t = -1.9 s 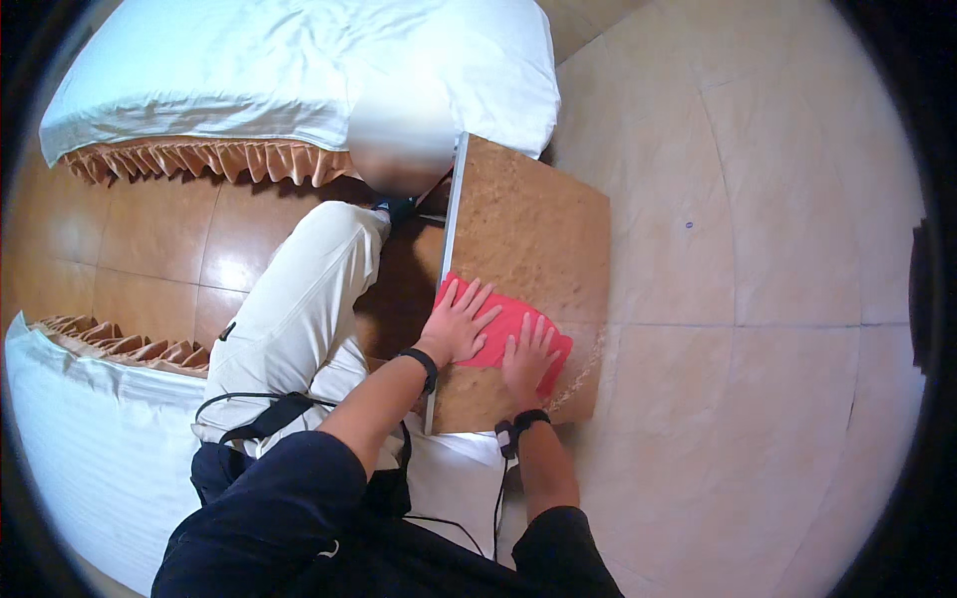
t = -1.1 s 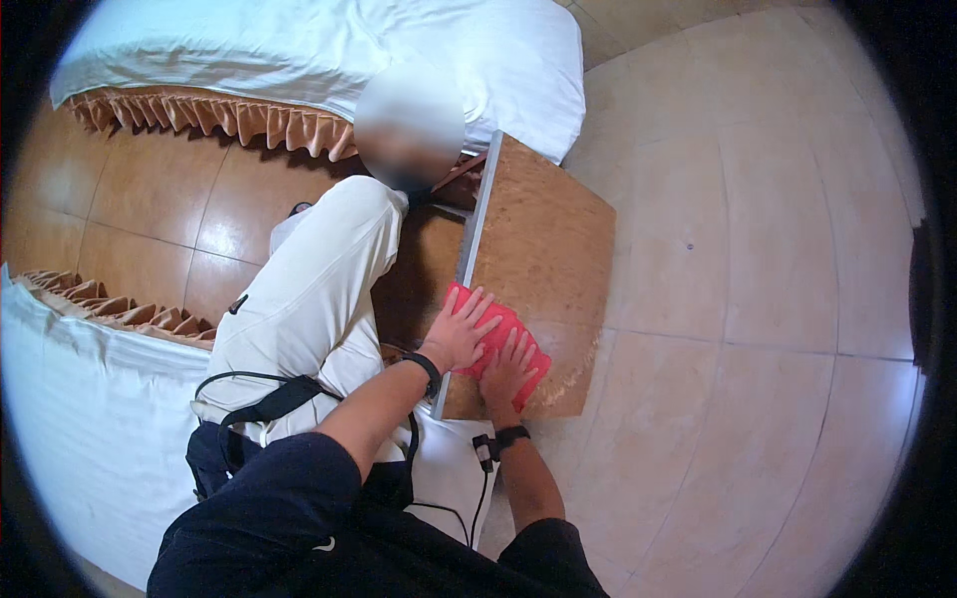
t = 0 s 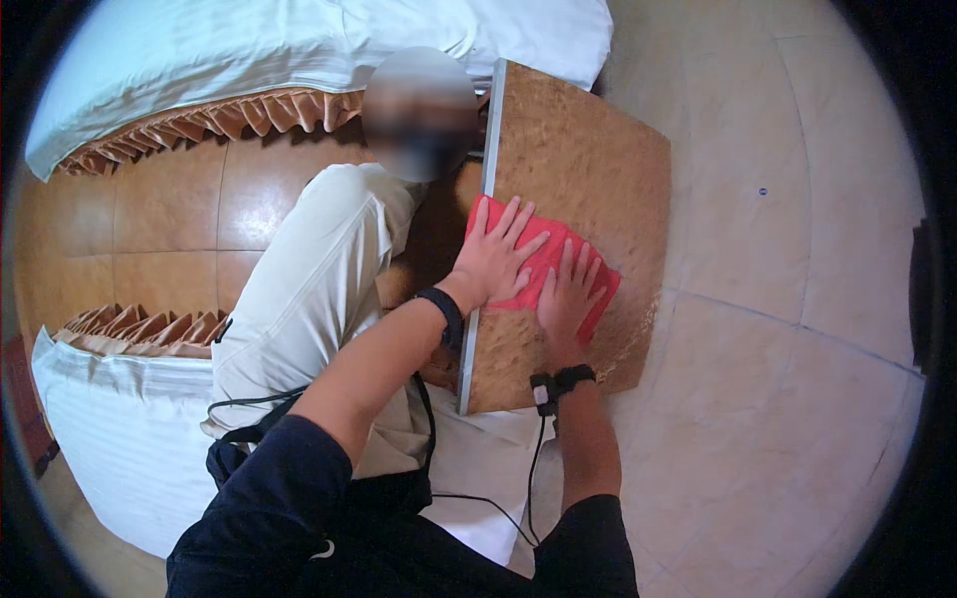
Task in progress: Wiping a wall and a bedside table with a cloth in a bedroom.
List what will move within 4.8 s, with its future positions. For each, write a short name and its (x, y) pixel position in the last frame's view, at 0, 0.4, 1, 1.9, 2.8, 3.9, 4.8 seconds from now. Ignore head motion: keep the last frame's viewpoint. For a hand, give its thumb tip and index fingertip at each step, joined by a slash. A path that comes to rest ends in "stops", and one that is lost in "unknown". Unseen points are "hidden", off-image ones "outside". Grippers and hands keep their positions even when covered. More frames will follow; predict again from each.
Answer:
red cloth: (541, 263) (546, 246) (557, 233) (564, 222) (569, 212) (564, 200) (536, 243)
right hand: (548, 272)/(569, 242) (555, 252)/(575, 222) (567, 230)/(587, 201) (575, 217)/(592, 188) (584, 200)/(595, 175) (577, 187)/(584, 159) (548, 239)/(562, 211)

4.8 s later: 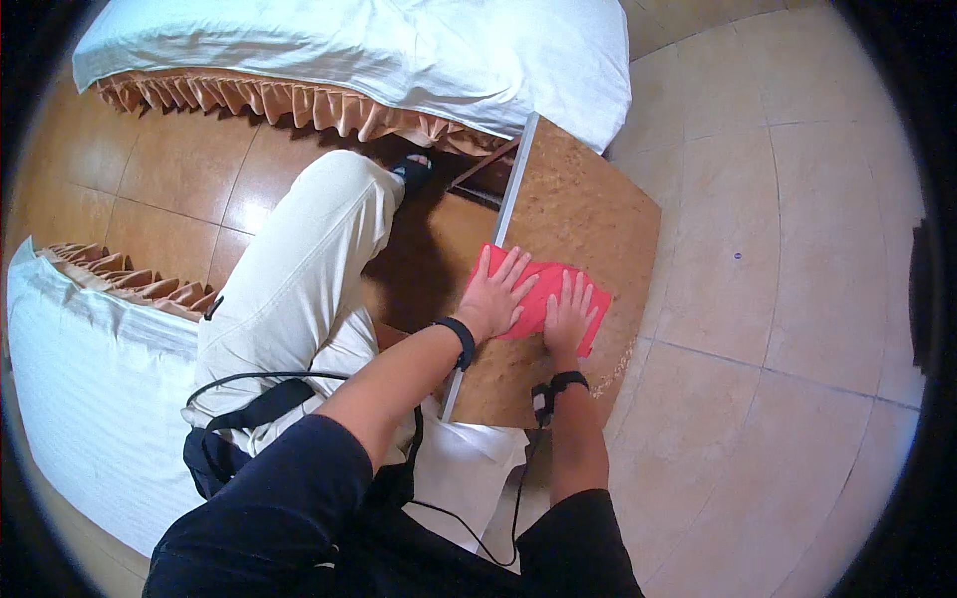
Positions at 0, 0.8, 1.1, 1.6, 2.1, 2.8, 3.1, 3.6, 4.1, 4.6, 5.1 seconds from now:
red cloth: (538, 298) (528, 336) (534, 319) (546, 282) (556, 258) (560, 241) (561, 236) stops
left hand: (523, 307)/(535, 274) (506, 362)/(530, 320) (512, 343)/(538, 304) (528, 305)/(553, 265) (543, 277)/(562, 238) (551, 257)/(566, 218) (552, 253)/(566, 214) stops
right hand: (549, 296)/(568, 272) (526, 340)/(545, 323) (535, 322)/(556, 303) (551, 284)/(569, 262) (566, 254)/(582, 229) (575, 231)/(588, 206) (578, 223)/(589, 198) (586, 211)/(600, 189) (593, 196)/(616, 178) (593, 188)/(618, 172) (592, 183)/(616, 168)

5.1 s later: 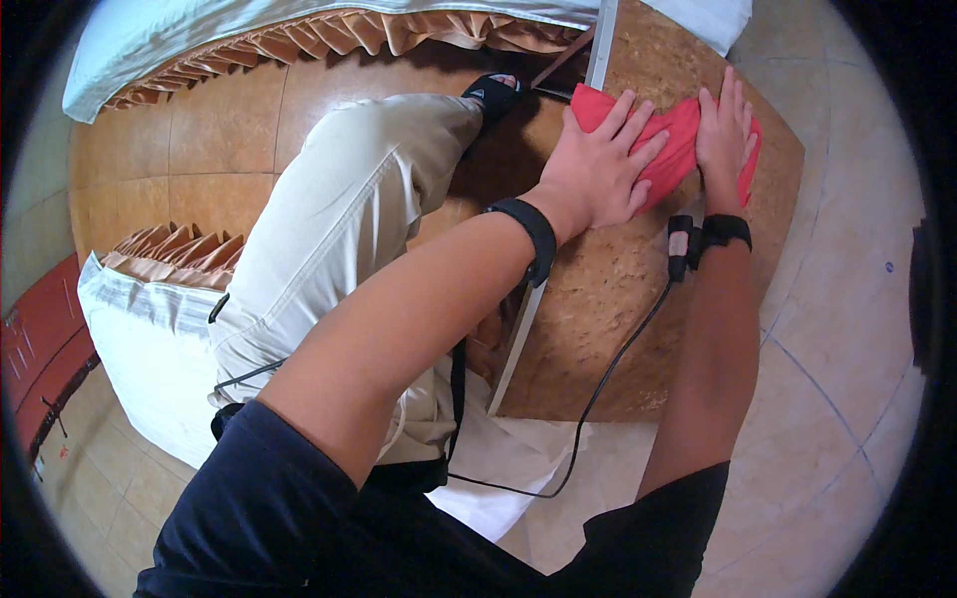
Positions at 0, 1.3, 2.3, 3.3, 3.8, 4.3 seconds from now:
right hand: (701, 87)/(731, 68) (705, 81)/(739, 72) (717, 68)/(748, 60) (711, 71)/(735, 57) (699, 78)/(721, 61) (686, 91)/(707, 68)

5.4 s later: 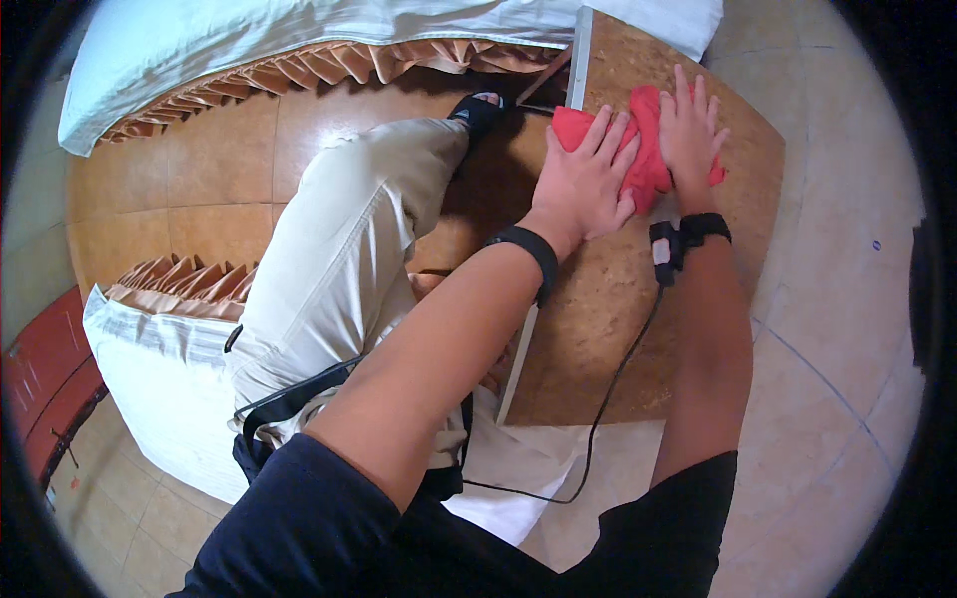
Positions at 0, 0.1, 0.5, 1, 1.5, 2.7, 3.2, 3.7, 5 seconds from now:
red cloth: (640, 151) (643, 150) (648, 148) (647, 150) (650, 167) (641, 169) (642, 156) (646, 153) (646, 174)
right hand: (664, 93)/(681, 67) (667, 91)/(683, 64) (682, 82)/(703, 63) (682, 90)/(700, 69) (690, 140)/(706, 115) (676, 142)/(703, 128) (686, 106)/(710, 93) (680, 87)/(694, 62) (685, 154)/(698, 127)

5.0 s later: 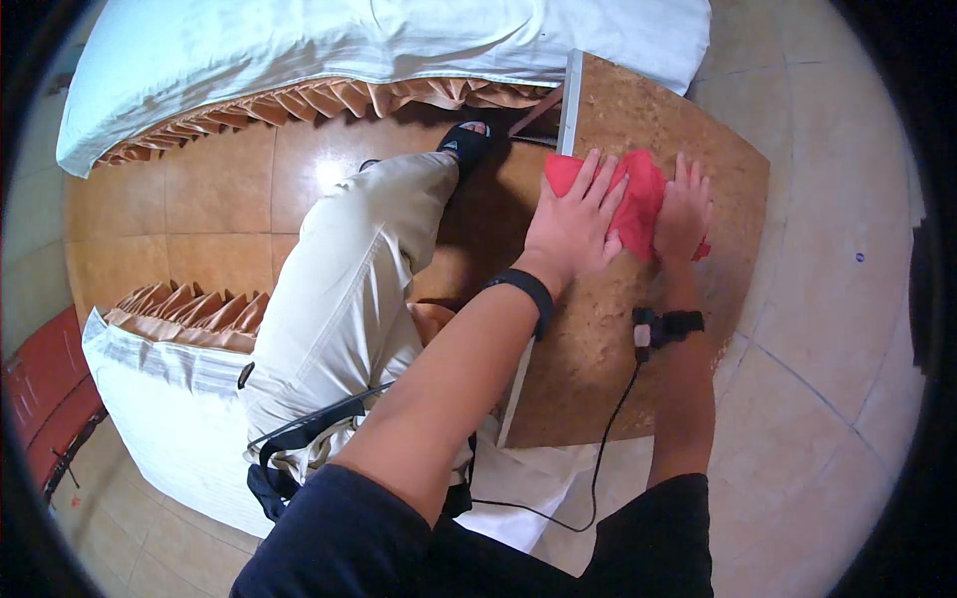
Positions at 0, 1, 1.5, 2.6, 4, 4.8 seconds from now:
red cloth: (631, 205) (622, 207) (622, 196) (637, 226) (598, 330) (629, 321)
left hand: (615, 231)/(620, 175) (612, 229)/(619, 177) (611, 227)/(614, 175) (621, 243)/(636, 190) (570, 353)/(603, 328) (603, 346)/(637, 316)
right hand: (668, 183)/(680, 155) (656, 187)/(673, 159) (656, 164)/(671, 135) (692, 210)/(720, 186) (630, 335)/(670, 327) (662, 317)/(701, 307)

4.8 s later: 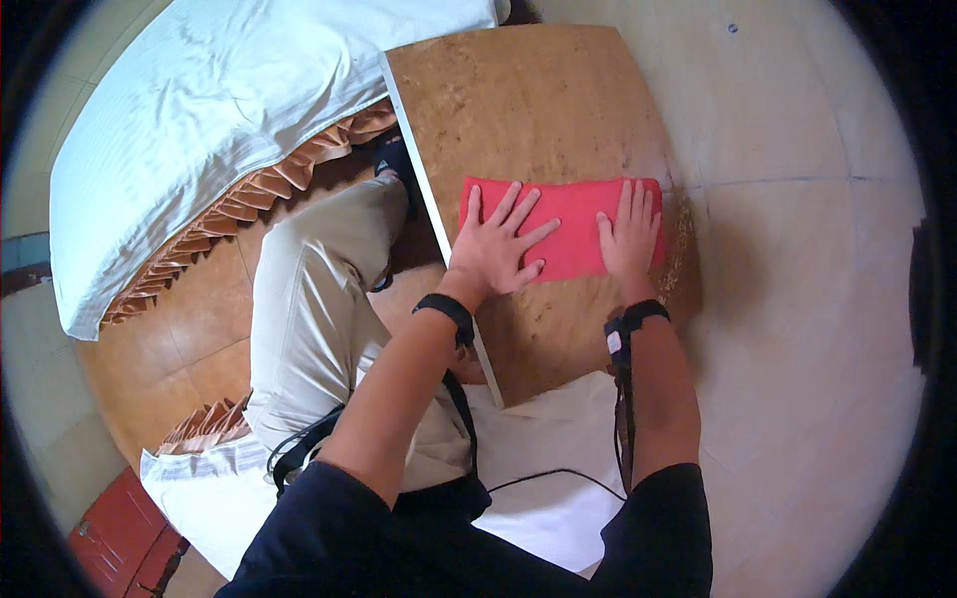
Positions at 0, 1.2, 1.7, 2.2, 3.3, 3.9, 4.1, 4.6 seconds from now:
red cloth: (562, 230) (522, 271) (524, 257) (509, 215) (507, 195) (513, 199) (512, 205) (511, 224)
left hand: (542, 260)/(557, 217) (507, 324)/(529, 264) (512, 316)/(531, 249) (502, 283)/(516, 202) (446, 266)/(508, 196) (460, 280)/(512, 194) (490, 244)/(511, 197) (489, 302)/(516, 233)
right hand: (600, 213)/(630, 183) (526, 289)/(557, 260) (516, 270)/(562, 239) (507, 223)/(552, 196) (507, 254)/(529, 165) (514, 239)/(537, 168) (509, 221)/(535, 165) (506, 210)/(527, 157)

